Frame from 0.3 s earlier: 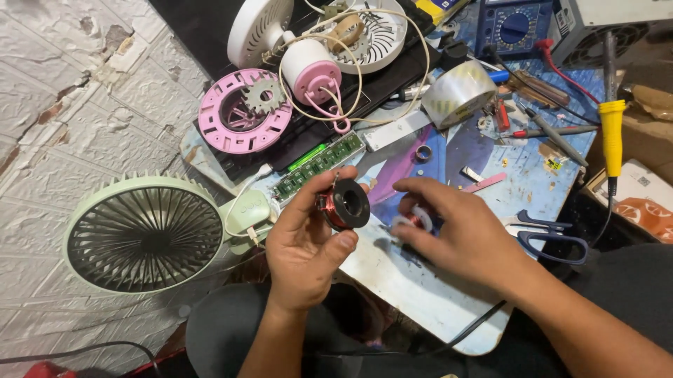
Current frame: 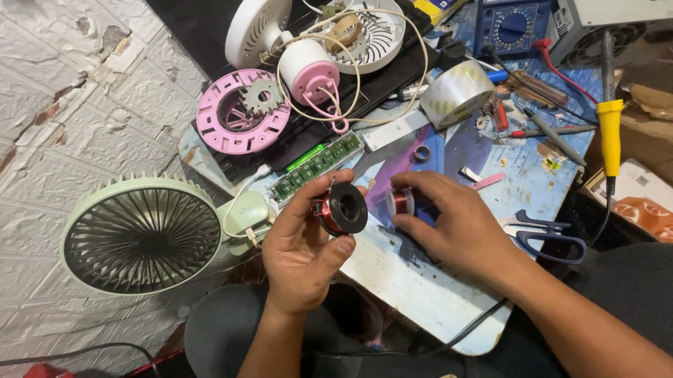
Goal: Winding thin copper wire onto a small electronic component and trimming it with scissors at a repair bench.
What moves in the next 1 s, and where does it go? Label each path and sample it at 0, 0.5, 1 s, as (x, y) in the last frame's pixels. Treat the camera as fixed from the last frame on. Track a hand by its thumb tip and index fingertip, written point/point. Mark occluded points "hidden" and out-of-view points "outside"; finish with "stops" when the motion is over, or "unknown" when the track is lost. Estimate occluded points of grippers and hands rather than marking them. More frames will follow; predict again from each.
right hand: (393, 221)/(392, 182) (435, 197)/(422, 174) (536, 164)/(537, 160)

